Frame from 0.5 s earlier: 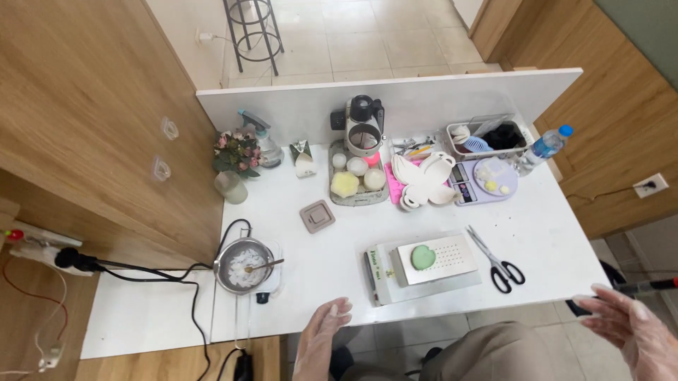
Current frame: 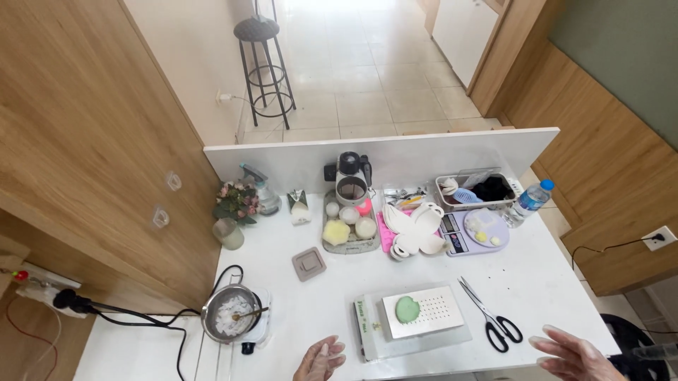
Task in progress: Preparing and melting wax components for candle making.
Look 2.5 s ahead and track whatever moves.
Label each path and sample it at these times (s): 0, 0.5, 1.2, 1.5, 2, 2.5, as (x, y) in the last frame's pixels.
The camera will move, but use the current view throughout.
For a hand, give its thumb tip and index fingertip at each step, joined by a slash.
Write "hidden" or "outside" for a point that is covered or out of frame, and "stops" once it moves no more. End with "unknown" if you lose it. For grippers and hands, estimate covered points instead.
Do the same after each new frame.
left hand: (323, 343)/(331, 338) (306, 326)/(320, 322) (318, 326)/(327, 321) (339, 329)/(347, 320) (329, 345)/(334, 333) (328, 347)/(338, 333)
right hand: (581, 330)/(549, 332) (560, 316)/(536, 313) (551, 281)/(515, 277) (564, 261)/(525, 257) (658, 235)/(600, 202) outside

